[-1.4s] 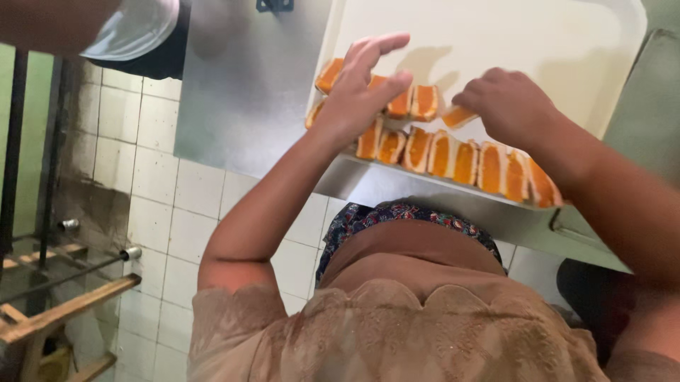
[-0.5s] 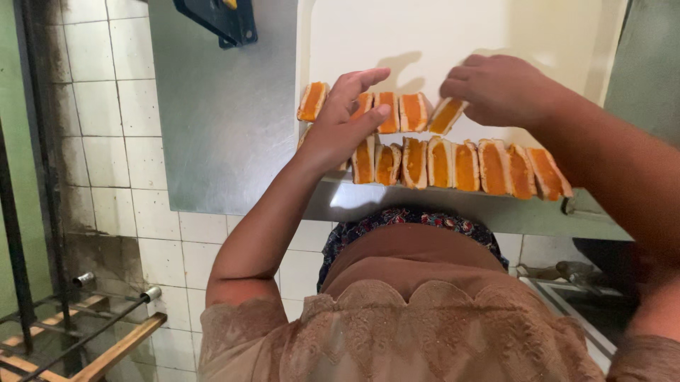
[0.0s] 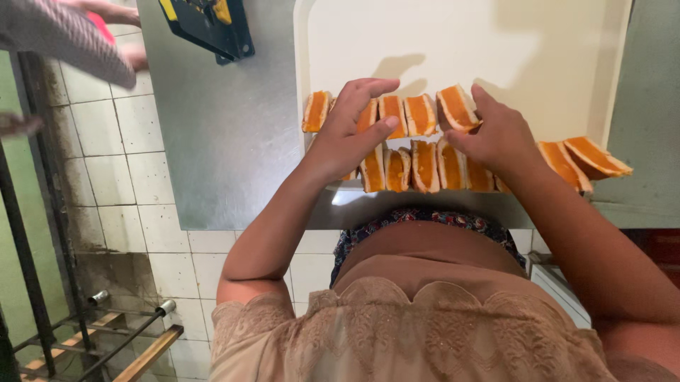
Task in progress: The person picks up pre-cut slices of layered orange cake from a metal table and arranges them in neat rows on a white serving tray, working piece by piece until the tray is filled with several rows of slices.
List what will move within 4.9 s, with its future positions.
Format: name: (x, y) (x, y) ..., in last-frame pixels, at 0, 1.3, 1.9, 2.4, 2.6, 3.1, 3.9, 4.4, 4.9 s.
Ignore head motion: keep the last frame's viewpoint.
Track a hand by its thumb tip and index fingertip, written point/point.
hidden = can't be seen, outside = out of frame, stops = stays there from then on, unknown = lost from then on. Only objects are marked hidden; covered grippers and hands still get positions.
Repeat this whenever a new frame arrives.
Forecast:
layered orange cake slice: hidden outside outside outside outside outside outside (520, 108) (482, 111)
left hand: (393, 122)/(396, 85) (663, 149)/(628, 129) (612, 143)/(602, 128) (628, 200)/(673, 170) (623, 202)/(668, 173) (627, 195)/(661, 170) (650, 196)/outside (476, 122)/(520, 56) (447, 116)/(467, 101)
right hand: (449, 133)/(477, 87) outside (679, 212)/(665, 189) outside (673, 197)/outside (654, 191)/(673, 166) outside (529, 82)/(495, 77) (506, 101)/(490, 95)

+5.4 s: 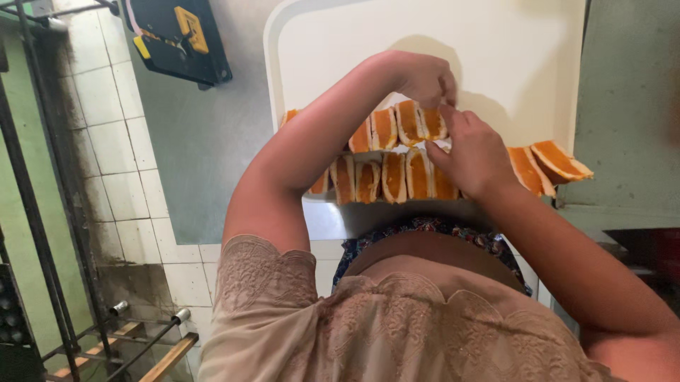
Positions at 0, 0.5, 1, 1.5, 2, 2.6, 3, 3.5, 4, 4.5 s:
left hand: (427, 110)/(452, 105) (435, 102)/(442, 103) (410, 103)/(411, 107) (584, 161)/(606, 136) (599, 173)/(581, 161) (600, 182)/(591, 160) outside outside outside outside
right hand: (430, 147)/(447, 108) (429, 156)/(437, 110) (435, 151)/(429, 104) outside outside/(663, 192) outside outside outside outside outside

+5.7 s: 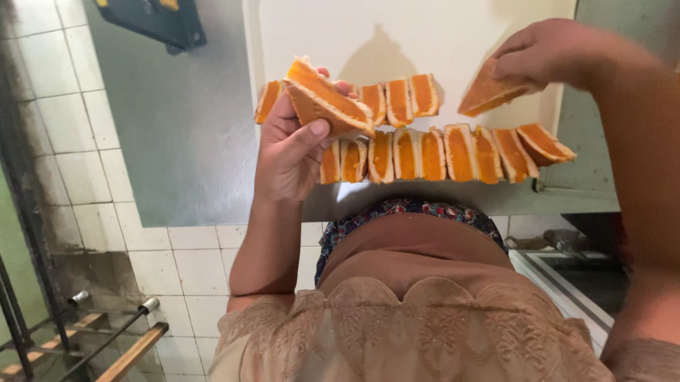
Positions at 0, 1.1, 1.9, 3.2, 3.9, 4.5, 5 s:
layered orange cake slice: (492, 89) (453, 82) hidden hidden hidden (445, 88) (445, 88)
layered orange cake slice: (324, 101) (349, 110) (452, 98) (514, 109) (521, 102) (494, 90) (476, 98)
left hand: (323, 122)/(323, 75) (346, 128)/(344, 89) (429, 102)/(444, 70) (483, 122)/(530, 80) (493, 126)/(492, 32) (399, 104)/(388, 43) (398, 110)/(387, 46)
right hand: (498, 75)/(499, 61) (446, 105)/(475, 66) (467, 134)/(482, 59) (540, 74)/(495, 88) (515, 113)/(493, 63) (477, 96)/(501, 62) (467, 124)/(499, 64)

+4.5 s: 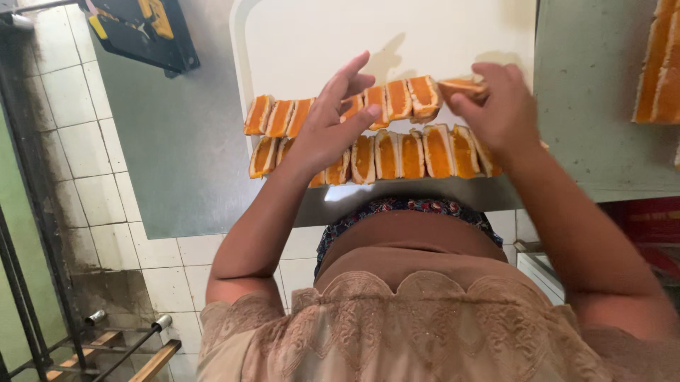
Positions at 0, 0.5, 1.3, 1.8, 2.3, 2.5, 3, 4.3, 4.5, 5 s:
layered orange cake slice: (423, 94) (423, 94) (423, 94) (423, 94) (432, 99) (436, 108) (413, 112) stops
layered orange cake slice: (462, 90) (450, 99) (439, 93) (444, 112) stops
left hand: (378, 109)/(365, 54) (376, 115)/(363, 56) (357, 122)/(336, 69) (368, 57)/(373, 42) (432, 74)/(407, 96) (435, 85)/(418, 101) (440, 64)/(449, 25) (619, 132)/(621, 133) (624, 131)/(629, 134) (656, 129)/(648, 127)
right hand: (456, 98)/(478, 65) (452, 126)/(478, 68) (447, 114)/(474, 58) (465, 67)/(456, 35) (431, 68)/(443, 77) (435, 76)/(449, 82) (492, 79)/(491, 66) outside outside outside

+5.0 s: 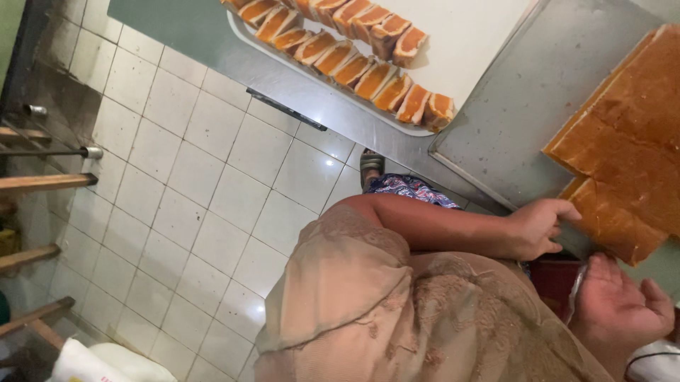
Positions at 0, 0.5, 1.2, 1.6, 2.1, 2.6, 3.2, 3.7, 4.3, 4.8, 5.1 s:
layered orange cake slice: (645, 242) (645, 242) (651, 241) (641, 236) (639, 234) (667, 258) (617, 96) (492, 19) (469, 57) (473, 60) (454, 74)
layered orange cake slice: (627, 236) (627, 236) (629, 233) (622, 231) (616, 231) (644, 252) (581, 103) (465, 19) outside stops
square piece of layered orange cake: (595, 210) (595, 210) (591, 205) (595, 206) (591, 205) (615, 212) (521, 69) outside outside stops
left hand: (581, 208)/(578, 211) (574, 208)/(577, 212) (567, 214)/(565, 212) (561, 205)/(558, 209) (560, 195)/(549, 199) (563, 201)/(565, 187) (533, 91)/(517, 59) (451, 20)/outside (380, 8)/outside (377, 18)/outside (377, 16)/outside
right hand: (653, 282)/(621, 253) (650, 278)/(630, 243) (641, 267)/(634, 240) (633, 249)/(621, 230) (625, 244)/(608, 225) (608, 258)/(611, 234) (570, 120)/(592, 90) (510, 37)/(520, 8) (474, 77)/(501, 65) (482, 94)/(496, 55) (491, 90)/(454, 66)

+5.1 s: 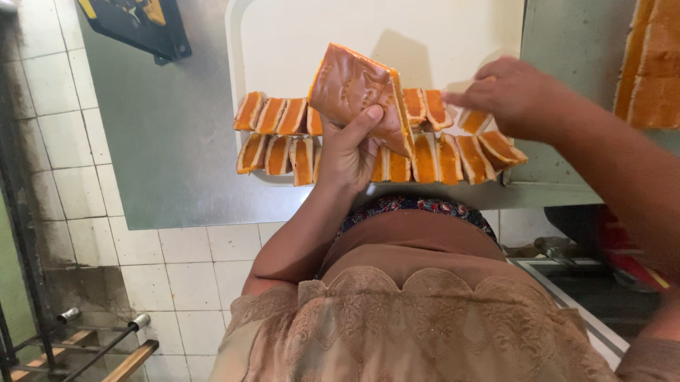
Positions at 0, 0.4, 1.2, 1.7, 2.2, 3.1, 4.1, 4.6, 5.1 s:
layered orange cake slice: (475, 117) (485, 115) (498, 109) (475, 97) (461, 109) hidden (459, 109) stops
layered orange cake slice: (390, 117) (386, 115) (392, 117) (390, 118) (390, 116) (451, 106) (485, 106) stops
square piece of layered orange cake: (346, 85) (340, 84) (345, 86) (342, 88) (344, 85) (402, 74) (377, 85) (414, 84) (412, 85)
left hand: (376, 110)/(352, 73) (370, 109)/(343, 75) (373, 110)/(346, 78) (370, 112)/(347, 79) (372, 108)/(349, 74) (422, 97)/(403, 62) (399, 104)/(372, 71) (427, 107)/(409, 70) (407, 95)/(393, 75)
right hand: (497, 96)/(447, 93) (500, 106)/(457, 92) (502, 121)/(501, 90) (471, 115)/(507, 78) (458, 137)/(491, 68) (453, 120)/(440, 93) (492, 93)/(489, 90) (488, 63)/(487, 65) (465, 65)/(429, 65)

